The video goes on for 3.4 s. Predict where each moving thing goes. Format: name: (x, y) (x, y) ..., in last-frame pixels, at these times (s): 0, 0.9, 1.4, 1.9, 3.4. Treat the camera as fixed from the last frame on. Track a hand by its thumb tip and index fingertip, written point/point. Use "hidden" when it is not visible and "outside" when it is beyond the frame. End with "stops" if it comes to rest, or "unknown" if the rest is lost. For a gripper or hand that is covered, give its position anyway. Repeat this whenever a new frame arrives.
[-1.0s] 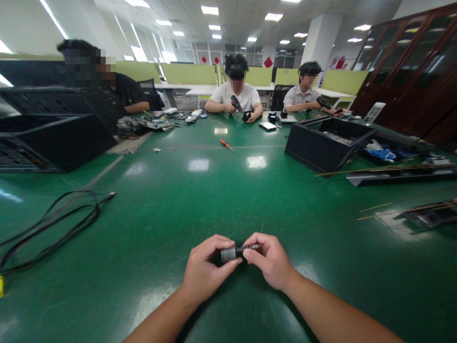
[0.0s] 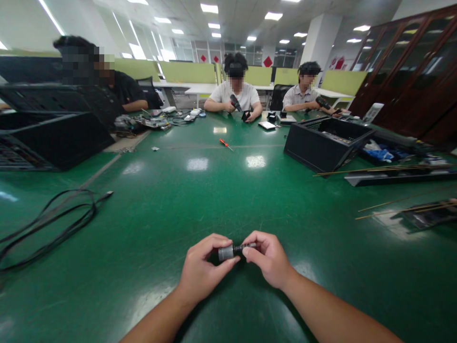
right hand: (242, 251)/(243, 253) (244, 249)/(245, 251) (244, 248)/(245, 250) (245, 247)/(246, 250) (248, 242)/(250, 246)

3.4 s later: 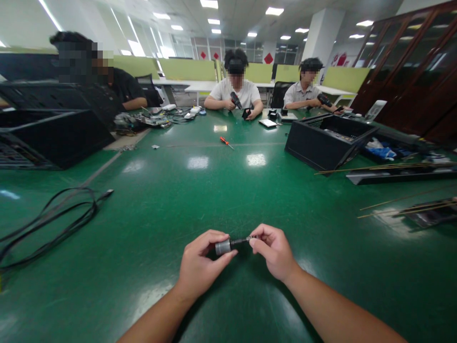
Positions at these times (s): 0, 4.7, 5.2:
right hand: (250, 241)/(251, 244) (232, 273)/(228, 275) (234, 277)/(249, 283)

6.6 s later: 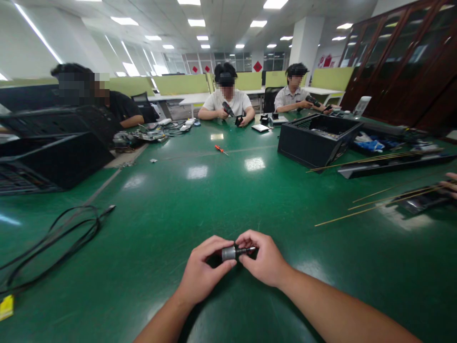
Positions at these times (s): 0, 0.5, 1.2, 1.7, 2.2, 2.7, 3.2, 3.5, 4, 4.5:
right hand: (244, 259)/(236, 248) (237, 255)/(234, 250) (238, 257)/(238, 254) (238, 257)/(239, 256) stops

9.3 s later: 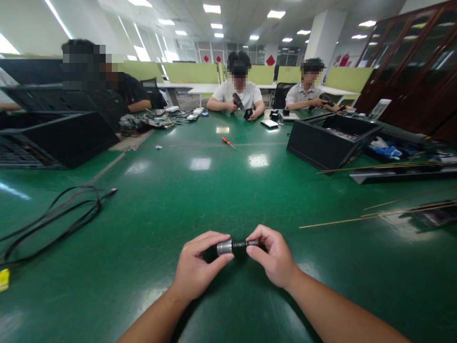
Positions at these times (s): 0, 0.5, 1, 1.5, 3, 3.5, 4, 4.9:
metal cylinder with shaft: (226, 247) (226, 247) (225, 246) (223, 245) (169, 243) hidden hidden hidden
small metal coil spring: (251, 243) (253, 243) (253, 241) (254, 241) hidden (264, 253) (262, 259) hidden
left hand: (232, 254)/(232, 240) (231, 254)/(231, 240) (229, 252)/(229, 239) (228, 251)/(227, 238) (185, 251)/(181, 229) unknown
right hand: (248, 249)/(249, 247) (247, 248)/(249, 246) (248, 246)/(249, 246) (248, 245)/(250, 244) (254, 227)/(257, 253) (255, 239)/(260, 259) (253, 237)/(256, 263) (241, 241)/(247, 251)

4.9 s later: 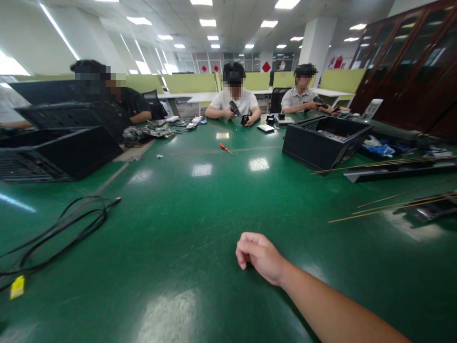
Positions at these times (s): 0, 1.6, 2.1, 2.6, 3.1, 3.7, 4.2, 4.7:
metal cylinder with shaft: hidden (183, 274) (224, 248) stops
right hand: (237, 241)/(244, 251) (240, 262)/(233, 253) (245, 258)/(234, 238) (236, 259)/(234, 245) (236, 251)/(237, 251) (237, 247)/(237, 252) stops

